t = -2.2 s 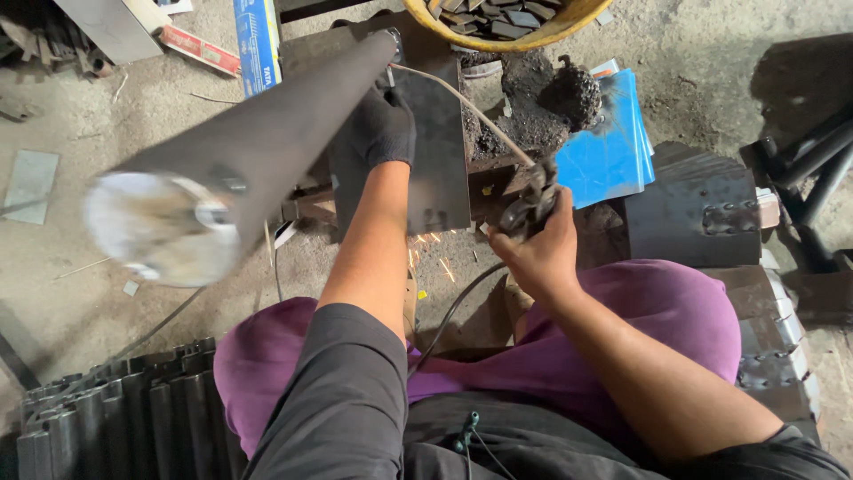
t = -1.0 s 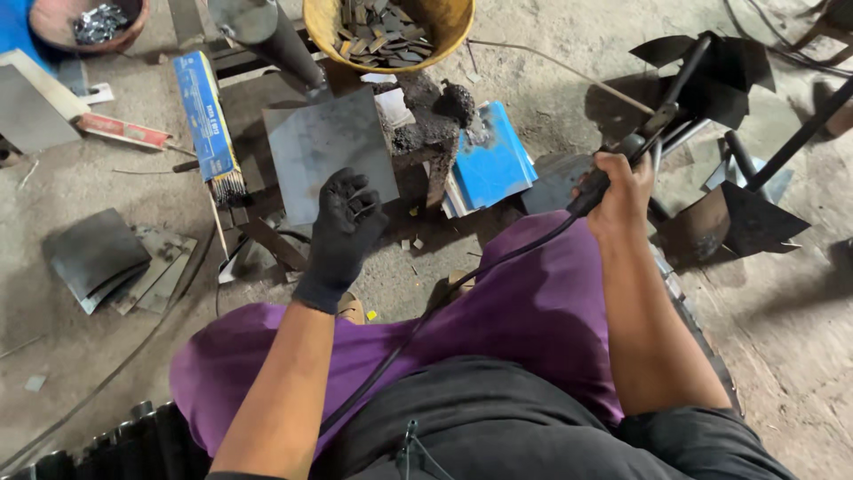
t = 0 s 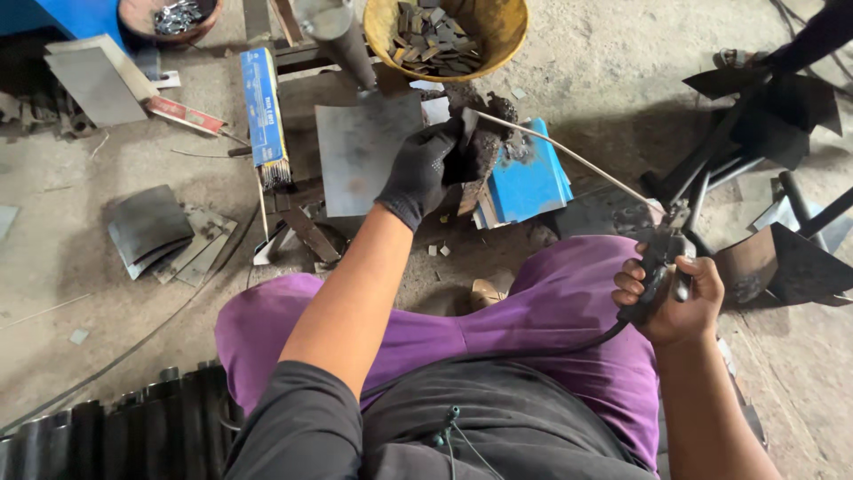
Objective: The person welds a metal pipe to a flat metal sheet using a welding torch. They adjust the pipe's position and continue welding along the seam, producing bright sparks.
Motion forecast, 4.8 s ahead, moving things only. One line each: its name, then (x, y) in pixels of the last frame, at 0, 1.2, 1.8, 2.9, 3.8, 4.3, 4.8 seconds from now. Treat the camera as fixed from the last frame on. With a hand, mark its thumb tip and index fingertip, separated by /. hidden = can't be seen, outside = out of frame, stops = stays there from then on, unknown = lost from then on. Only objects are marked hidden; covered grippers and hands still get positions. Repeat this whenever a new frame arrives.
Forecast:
welding electrode holder with rod: (658, 267) (663, 280) (629, 205) (603, 182) (598, 195) (660, 201) (516, 179)
left hand: (450, 118)/(471, 127) (249, 212)/(246, 218) (248, 230)/(232, 241) (401, 88)/(396, 86) (349, 176)/(345, 181) (353, 168)/(340, 161) (370, 169)/(364, 166)
right hand: (689, 259)/(642, 247) (679, 279)/(650, 265) (639, 184)/(626, 195) (579, 192)/(593, 184) (574, 201)/(582, 196) (634, 190)/(667, 177) (498, 185)/(520, 169)

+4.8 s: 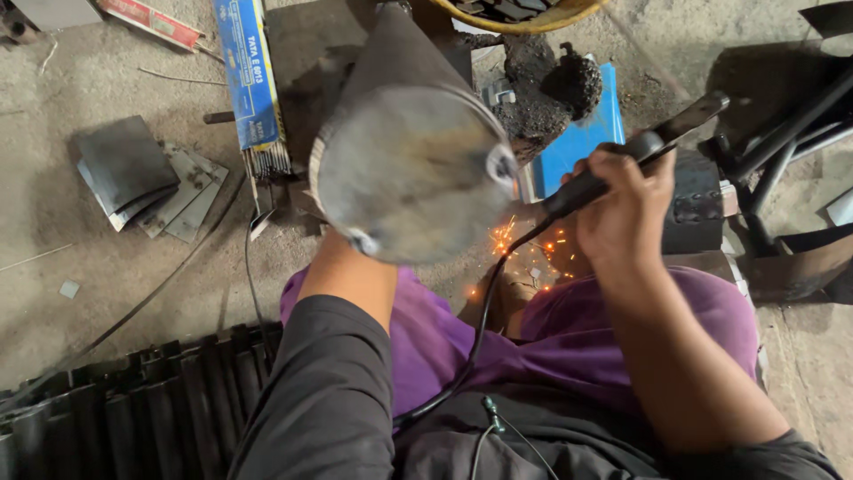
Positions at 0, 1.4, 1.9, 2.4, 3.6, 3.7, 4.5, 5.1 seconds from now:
welding electrode holder with rod: (629, 157) hidden (581, 169) (578, 171) (585, 172) (590, 178) (615, 190) (562, 191)
capped metal pipe: (407, 140) (407, 140) (407, 140) (407, 140) (407, 140) (407, 140) (407, 140) (349, 57)
small flat metal tab: hidden hidden hidden hidden hidden hidden (384, 65) (402, 79)
left hand: (415, 99)/(408, 93) (382, 73)/(384, 70) (425, 99)/(428, 100) (422, 97)/(424, 98) (416, 94)/(418, 92) (421, 93)/(422, 90) (345, 46)/(326, 30) (416, 89)/(391, 29)
right hand: (605, 162)/(636, 143) (558, 180)/(539, 164) (531, 188)/(533, 164) (533, 188)/(542, 167) (546, 185)/(552, 164) (555, 179)/(565, 157) (587, 189)/(617, 167) (523, 220)/(589, 159)

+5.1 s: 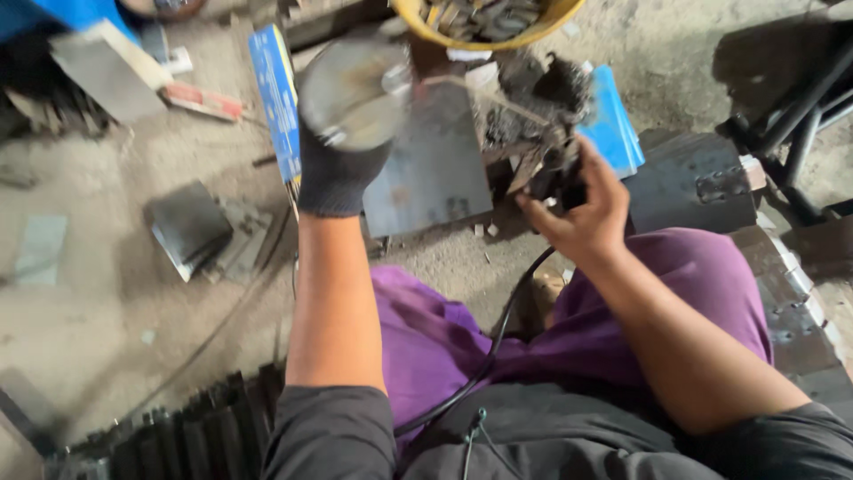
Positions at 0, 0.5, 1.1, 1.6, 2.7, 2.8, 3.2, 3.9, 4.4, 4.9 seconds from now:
welding electrode holder with rod: (553, 167) (527, 177) (517, 191) (512, 204) (506, 225) (506, 226) (509, 219) (505, 224) (515, 221) (515, 221)
capped metal pipe: (363, 87) (318, 107) (294, 112) (293, 107) (303, 103) (302, 106) (309, 104) (314, 94) (302, 102) (304, 97)
left hand: (407, 96)/(382, 54) (380, 101)/(355, 72) (380, 108)/(362, 101) (379, 101)/(365, 94) (382, 100)/(367, 95) (382, 101)/(365, 93) (380, 98)/(361, 96) (383, 98)/(366, 87) (384, 98)/(368, 89) (384, 103)/(372, 101)
right hand: (523, 198)/(572, 134) (500, 209)/(541, 139) (491, 215)/(530, 150) (485, 230)/(516, 175) (484, 244)/(508, 202) (484, 244)/(508, 203) (487, 240)/(511, 198) (483, 245)/(509, 197) (487, 244)/(512, 199) (495, 239)/(514, 200)

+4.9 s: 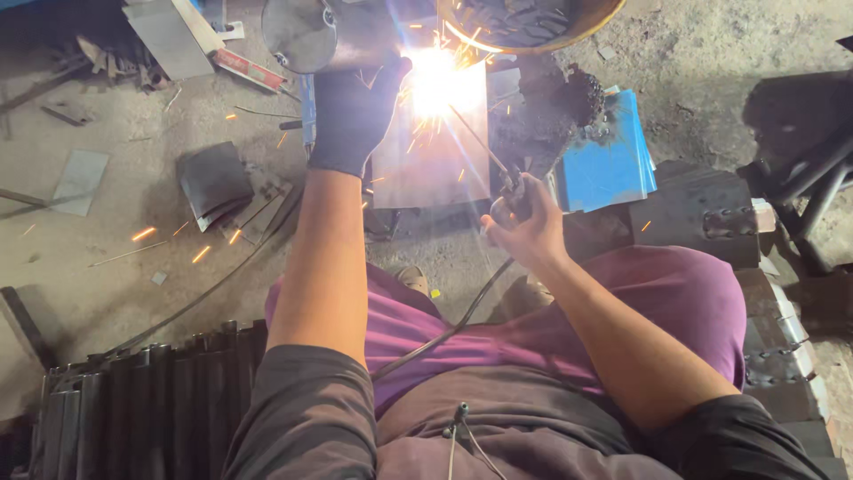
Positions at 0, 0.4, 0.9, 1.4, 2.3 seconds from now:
welding electrode holder with rod: (513, 197) (512, 198) (533, 205) (567, 179) (520, 190)
capped metal pipe: (336, 32) (341, 27) (430, 13) (363, 45) (328, 65)
left hand: (405, 64)/(395, 61) (407, 63)/(395, 58) (443, 68)/(409, 22) (413, 58)/(402, 56) (414, 70)/(394, 59)
right hand: (492, 211)/(515, 179) (487, 216)/(517, 177) (501, 221)/(529, 198) (566, 158)/(573, 157) (529, 159)/(528, 168)

